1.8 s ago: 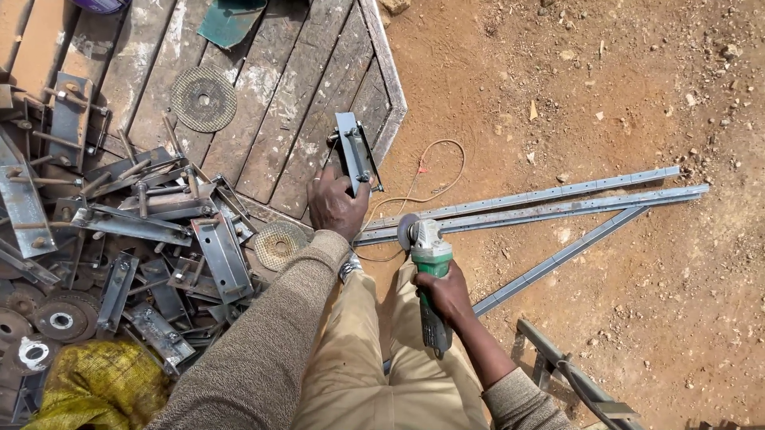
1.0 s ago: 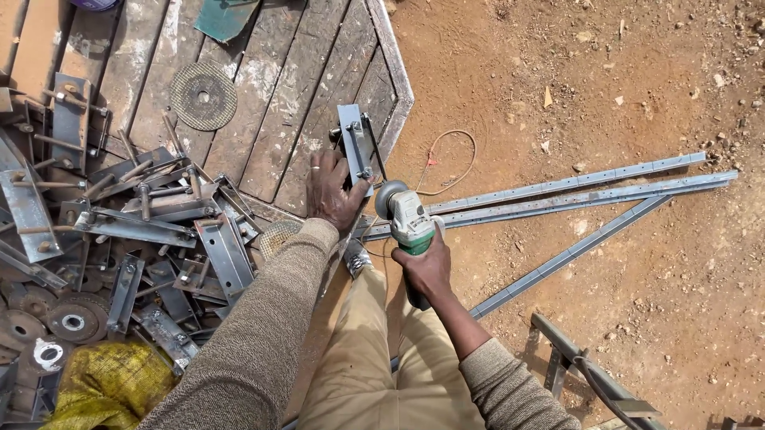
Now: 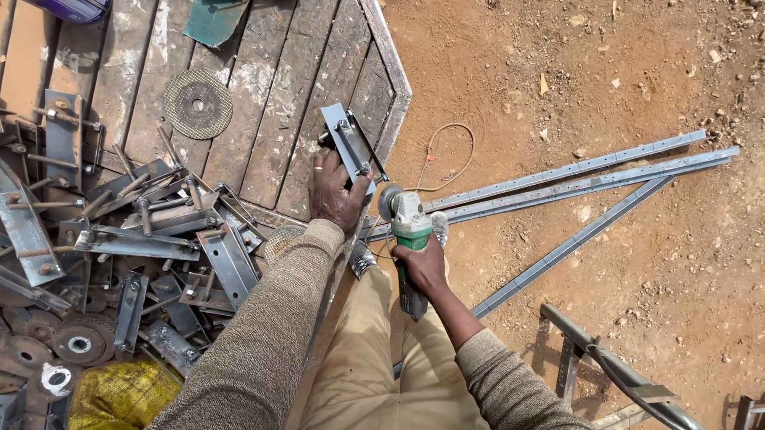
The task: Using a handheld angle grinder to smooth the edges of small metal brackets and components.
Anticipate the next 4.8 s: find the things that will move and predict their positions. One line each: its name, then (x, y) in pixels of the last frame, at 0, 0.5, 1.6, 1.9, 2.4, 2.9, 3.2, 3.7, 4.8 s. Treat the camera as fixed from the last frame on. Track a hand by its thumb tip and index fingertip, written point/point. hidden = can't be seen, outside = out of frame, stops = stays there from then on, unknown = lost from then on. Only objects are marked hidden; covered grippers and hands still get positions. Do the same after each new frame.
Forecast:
green angle grinder: (411, 242) (399, 241) (454, 278) (474, 274) (483, 266) (467, 190) (457, 178) (460, 195) (448, 189)
steel angle bracket with bolts: (353, 147) (349, 150) (375, 159) (397, 131) (398, 129) (383, 125) (379, 124) (374, 134) (365, 136)
left hand: (378, 175)/(357, 184) (377, 176)/(357, 186) (371, 127)/(370, 152) (380, 140)/(366, 126) (388, 158)/(387, 121) (380, 154)/(381, 126) (375, 148)/(382, 125) (368, 162)/(375, 147) (353, 154)/(351, 146)
right hand: (397, 252)/(414, 238) (383, 246)/(390, 235) (437, 286)/(446, 274) (456, 282)/(463, 270) (466, 274)/(475, 262) (449, 207)/(464, 187) (441, 195)/(457, 176) (441, 210)/(458, 192) (429, 209)/(449, 188)

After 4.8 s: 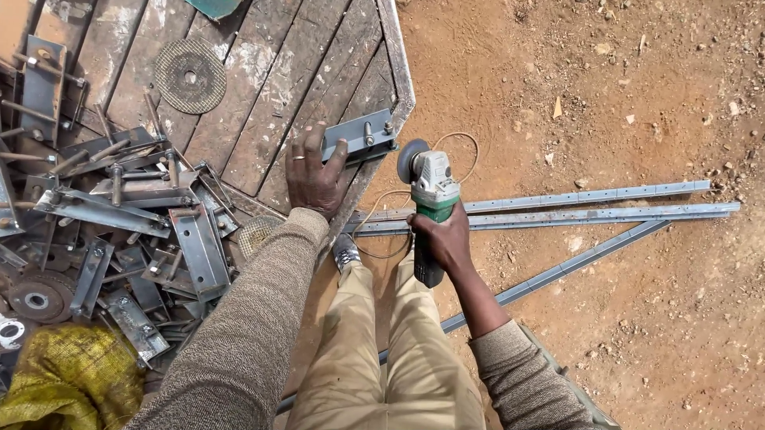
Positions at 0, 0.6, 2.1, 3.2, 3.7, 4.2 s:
green angle grinder: (434, 204) (428, 214) (425, 203) (429, 236) (420, 221) (417, 217)
steel angle bracket with bolts: (357, 136) (354, 135) (357, 134) (366, 119) (368, 128) (366, 128)
left hand: (343, 152)/(342, 144) (344, 151)/(343, 145) (345, 147)/(344, 142) (392, 141)/(366, 136) (388, 128)/(360, 133) (389, 126)/(361, 133)
right hand: (410, 222)/(435, 202) (402, 226)/(425, 211) (402, 216)/(415, 203) (409, 246)/(426, 231) (400, 237)/(422, 216) (397, 235)/(421, 212)

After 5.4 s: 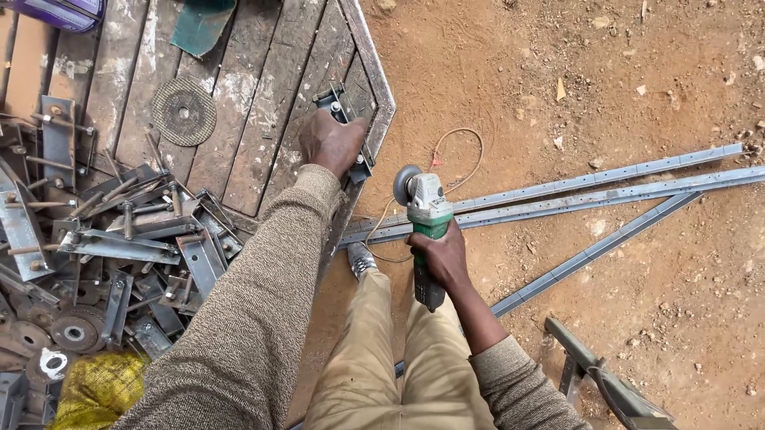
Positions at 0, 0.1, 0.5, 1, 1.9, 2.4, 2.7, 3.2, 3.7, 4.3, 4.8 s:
green angle grinder: (429, 226) (429, 222) (429, 234) (427, 211) (414, 209) (414, 212) (418, 227) (437, 267) (442, 392) outside outside
steel angle bracket with bolts: (344, 129) (335, 123) (343, 131) (346, 125) (344, 116) (341, 119) (342, 119) (343, 141) (310, 249) (283, 314) outside
left hand: (365, 127)/(343, 131) (359, 131)/(335, 124) (363, 130)/(312, 106) (366, 118)/(305, 105) (364, 117)/(317, 108) (364, 116)/(316, 108) (368, 120)/(323, 112) (361, 129)/(307, 117) (320, 244)/(306, 207) (304, 320)/(288, 267) outside/(269, 402)
right hand: (405, 240)/(426, 223) (408, 238)/(429, 222) (411, 246)/(428, 230) (403, 228)/(421, 213) (396, 226)/(406, 212) (396, 226)/(405, 213) (401, 239)/(411, 225) (414, 277)/(427, 259) outside/(441, 379) outside outside

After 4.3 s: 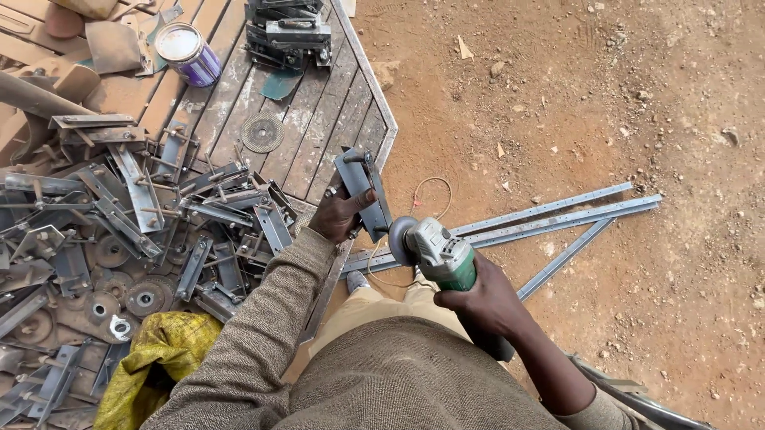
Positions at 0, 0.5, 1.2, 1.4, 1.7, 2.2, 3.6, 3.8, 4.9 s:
green angle grinder: (451, 272) (472, 258) (501, 254) (506, 268) (510, 266) (501, 270) (506, 254) (504, 245) (509, 256)
steel angle bracket with bolts: (362, 193) (369, 220) (382, 219) (390, 199) (397, 205) (400, 225) (386, 206) (390, 206) (389, 194)
left hand: (376, 191)/(365, 167) (388, 234)/(379, 186) (393, 240)/(393, 195) (403, 230)/(396, 189) (389, 217)/(406, 179) (366, 224)/(406, 200) (385, 198)/(404, 202) (387, 197)/(408, 202) (414, 215)/(394, 175)
right hand: (435, 301)/(451, 272) (446, 296)/(464, 259) (481, 293)/(487, 255) (486, 302)/(497, 261) (486, 301)/(506, 255) (482, 302)/(500, 260) (483, 290)/(498, 248) (480, 289)/(493, 247) (485, 296)/(501, 259)

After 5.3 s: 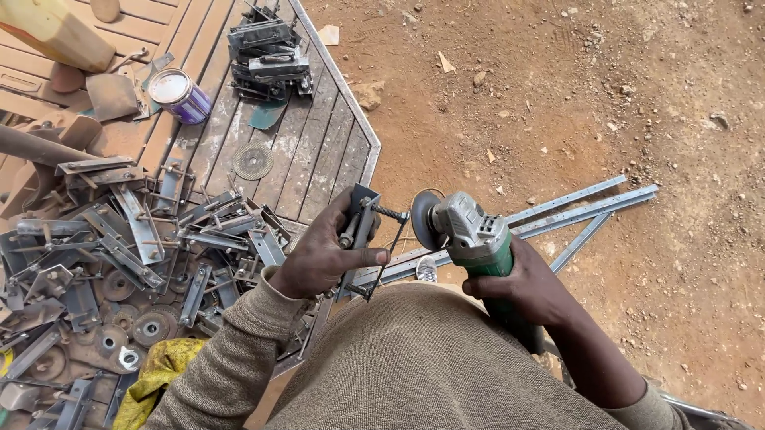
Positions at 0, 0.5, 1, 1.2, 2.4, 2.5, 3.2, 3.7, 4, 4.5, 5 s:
green angle grinder: (484, 253) (482, 262) (471, 289) (474, 280) (474, 277) (468, 284) (472, 269) (472, 264) (470, 263) (467, 270) (467, 279)
steel angle bracket with bolts: (363, 240) (363, 251) (368, 255) (367, 256) (369, 258) (368, 260) (368, 255) (367, 255) (365, 254) (367, 258) (356, 210)
left hand: (390, 257)/(374, 210) (388, 254)/(382, 219) (392, 246)/(390, 224) (389, 247)/(388, 225) (394, 251)/(394, 239) (394, 249)/(393, 241) (390, 244)/(391, 242) (392, 248)/(392, 249) (387, 244)/(387, 246) (391, 244)/(390, 249) (379, 187)/(376, 194)
right hand: (466, 293)/(473, 258) (465, 305)/(469, 263) (461, 335)/(453, 288) (462, 333)/(457, 287) (465, 326)/(462, 284) (465, 328)/(458, 286) (464, 323)/(458, 284) (466, 319)/(459, 279) (464, 320)/(458, 281) (460, 318)/(454, 277) (461, 331)/(458, 288)

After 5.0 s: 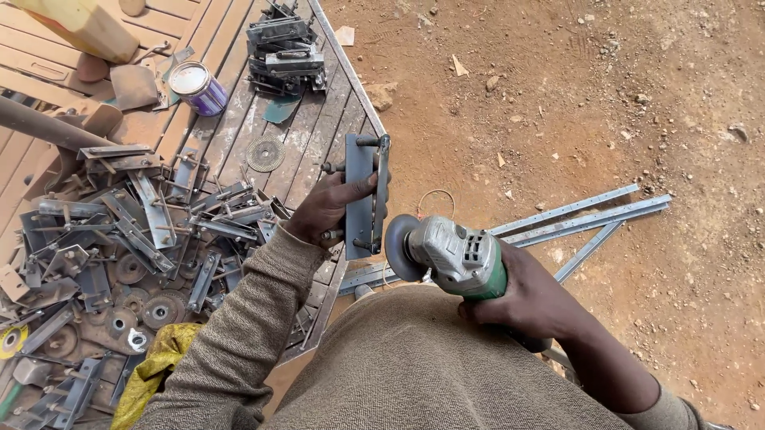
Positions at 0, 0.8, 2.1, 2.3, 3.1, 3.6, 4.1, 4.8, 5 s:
green angle grinder: (471, 266) (455, 279) (483, 257) (490, 251) (487, 248) (481, 250) (457, 252) (473, 245) (482, 236)
steel angle bracket with bolts: (363, 195) (360, 193) (346, 196) (356, 189) (361, 197) (373, 211) (388, 203) (374, 195) (354, 200)
left hand: (386, 172)/(384, 181) (384, 170)/(380, 171) (356, 167)/(352, 166) (353, 167)/(340, 162) (345, 178)/(351, 165) (369, 195)/(364, 174) (336, 166)/(374, 172) (303, 155)/(372, 156) (312, 170)/(362, 166)
right hand: (463, 317)/(461, 276) (451, 324)/(448, 279) (472, 298)/(477, 263) (473, 292)/(479, 256) (470, 287)/(480, 249) (465, 289)/(474, 250) (452, 296)/(454, 254) (463, 280)/(472, 249) (466, 270)/(473, 244)

